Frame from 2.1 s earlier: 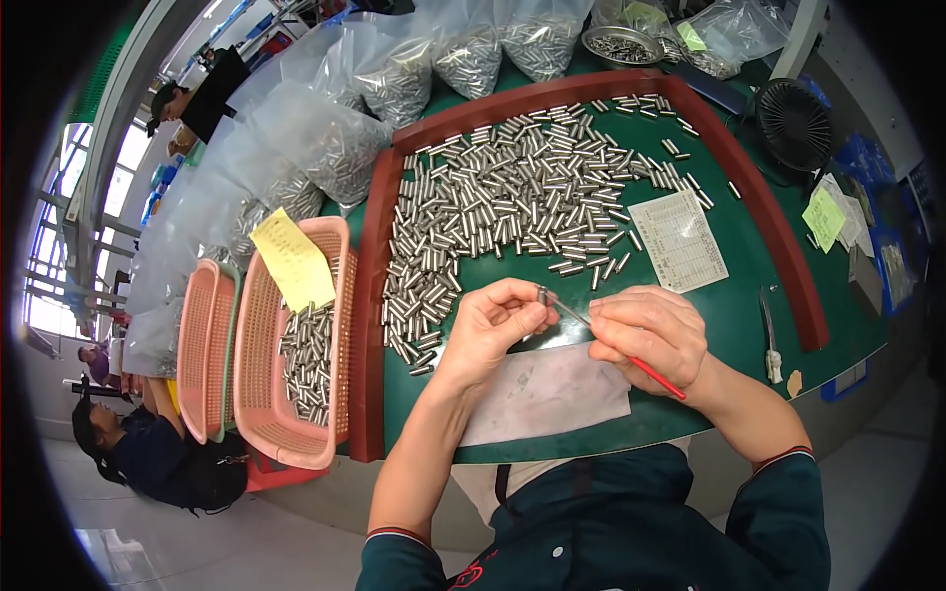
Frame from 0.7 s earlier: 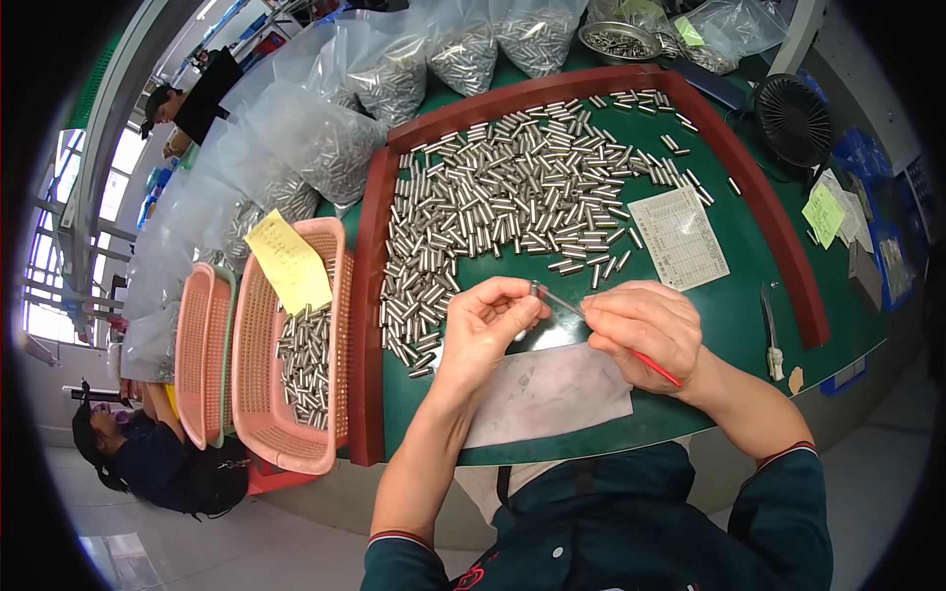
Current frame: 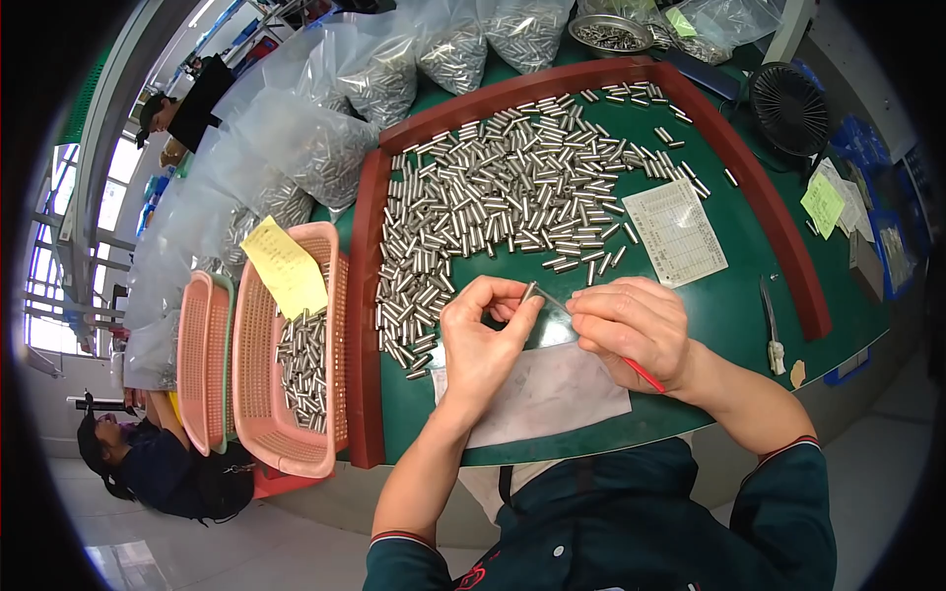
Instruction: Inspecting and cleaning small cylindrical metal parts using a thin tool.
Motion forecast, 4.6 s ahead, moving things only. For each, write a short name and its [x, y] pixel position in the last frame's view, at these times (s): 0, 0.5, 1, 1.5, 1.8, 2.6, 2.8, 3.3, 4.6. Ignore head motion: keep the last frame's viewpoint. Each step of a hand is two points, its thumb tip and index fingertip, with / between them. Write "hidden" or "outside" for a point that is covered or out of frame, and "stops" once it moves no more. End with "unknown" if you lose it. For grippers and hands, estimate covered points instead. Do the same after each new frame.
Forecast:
thin metal file with red handle: [590, 329] [575, 334] [577, 326] [570, 285] [570, 279] [571, 279] [572, 281] [577, 279] [585, 273]
small steel cylinder: [529, 293] [526, 289] [509, 283] [476, 262] [478, 263] [475, 263] [473, 265] stops
left hand: [532, 302]/[522, 297] [524, 296]/[514, 292] [510, 291]/[500, 287] [467, 271]/[476, 271] [466, 268]/[478, 271] [466, 270]/[471, 266] [461, 270]/[466, 266] [455, 273]/[454, 259] [457, 270]/[460, 265]
right hand: [571, 337]/[579, 324] [564, 348]/[567, 330] [564, 339]/[564, 320] [581, 300]/[582, 288] [580, 288]/[584, 281] [585, 284]/[584, 294] [584, 282]/[584, 299] [594, 286]/[598, 284] [600, 274]/[600, 275]

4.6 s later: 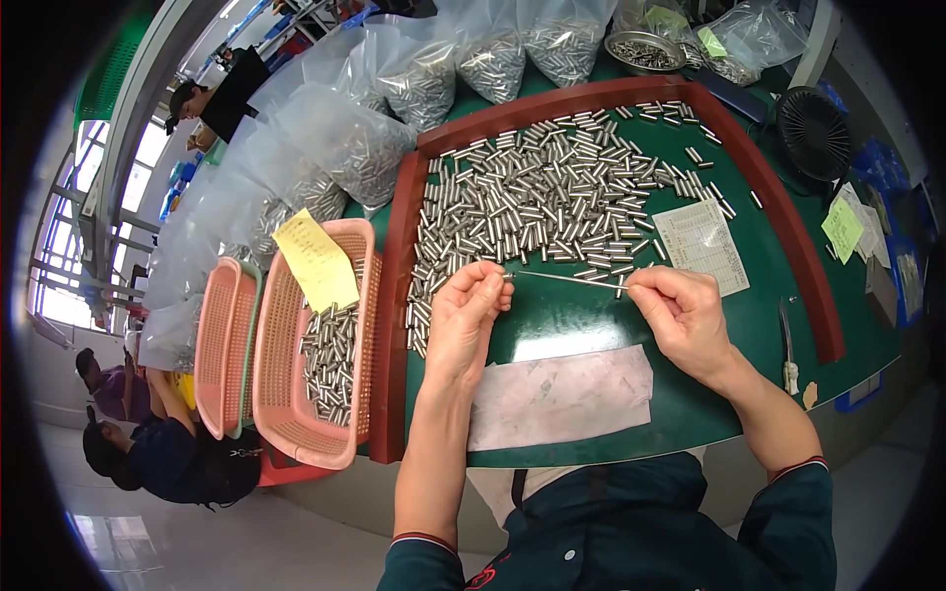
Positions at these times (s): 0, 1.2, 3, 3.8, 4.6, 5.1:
right hand: [629, 289]/[629, 289] [626, 309]/[629, 303] stops

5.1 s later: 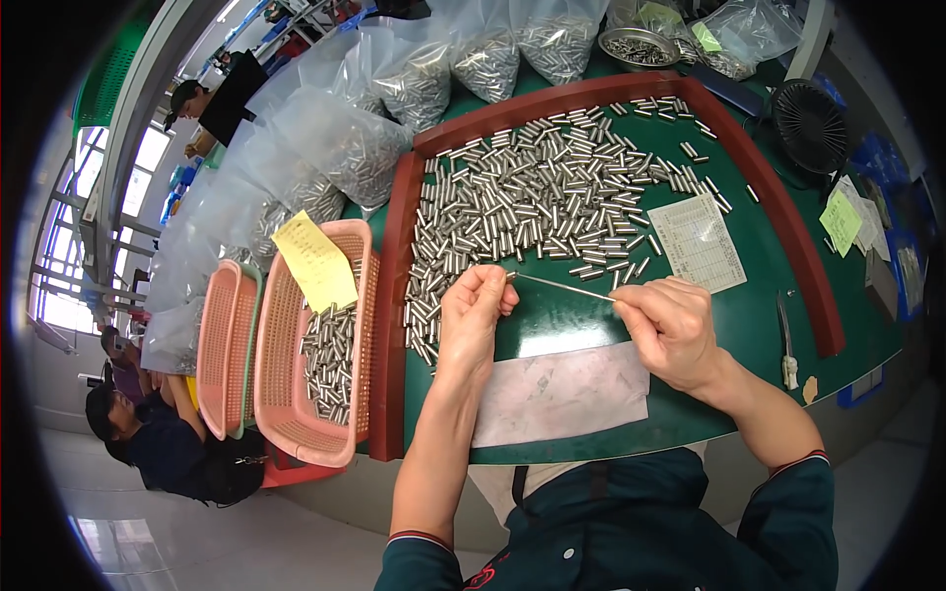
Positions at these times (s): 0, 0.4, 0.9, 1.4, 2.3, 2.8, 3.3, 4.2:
thin metal file with red handle: [607, 301] [606, 304] [614, 296] [619, 280] [641, 279] [638, 257] [638, 263] [637, 267]
small steel cylinder: [510, 276] [505, 276] [498, 273] [515, 329] [433, 479] [449, 472] stops
left hand: [492, 268]/[503, 278] [490, 267]/[504, 287] [476, 259]/[499, 289] [503, 338]/[498, 330] [417, 484]/[433, 481] [436, 474]/[452, 475] stops

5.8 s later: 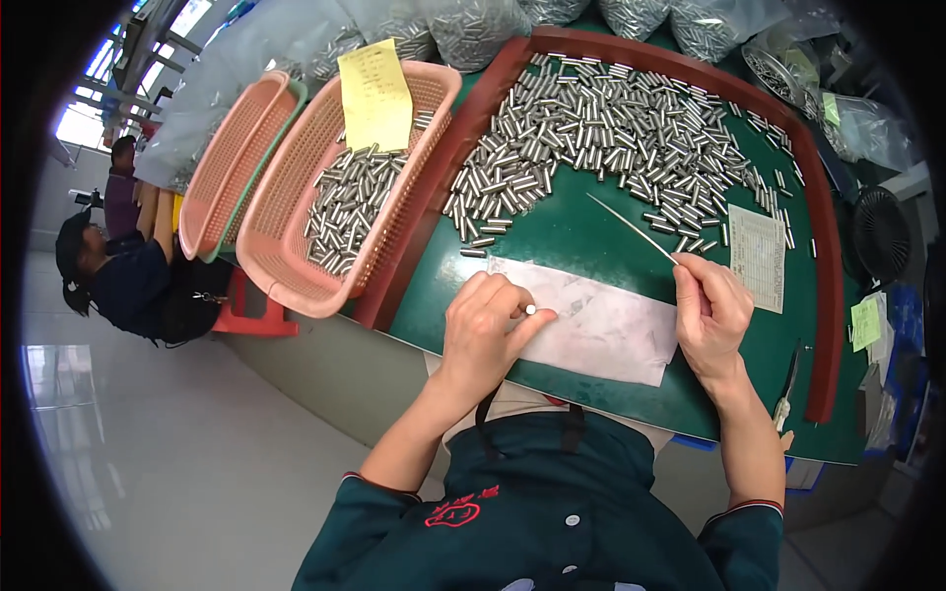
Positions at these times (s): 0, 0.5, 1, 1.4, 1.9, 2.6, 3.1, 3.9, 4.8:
thin metal file with red handle: [670, 257] [672, 258] [674, 258] [675, 257] [739, 224] [726, 228] [720, 222] [709, 237] [698, 241]
small steel cylinder: [529, 310] [528, 282] [528, 285] hidden hidden hidden hidden hidden hidden
left hand: [540, 315]/[519, 312] [539, 292]/[546, 276] [540, 293]/[546, 250] [404, 247]/[413, 199] [618, 220]/[621, 209] [633, 216]/[636, 209] [587, 182]/[587, 178] [608, 163]/[613, 154] [601, 162]/[602, 161]

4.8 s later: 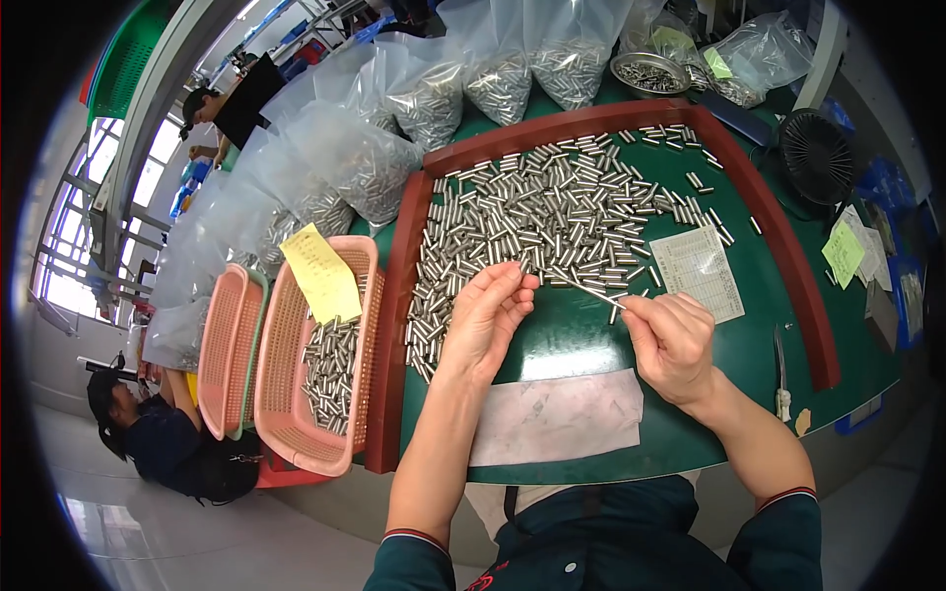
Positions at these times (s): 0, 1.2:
left hand: [509, 270]/[511, 267] [523, 286]/[525, 269]

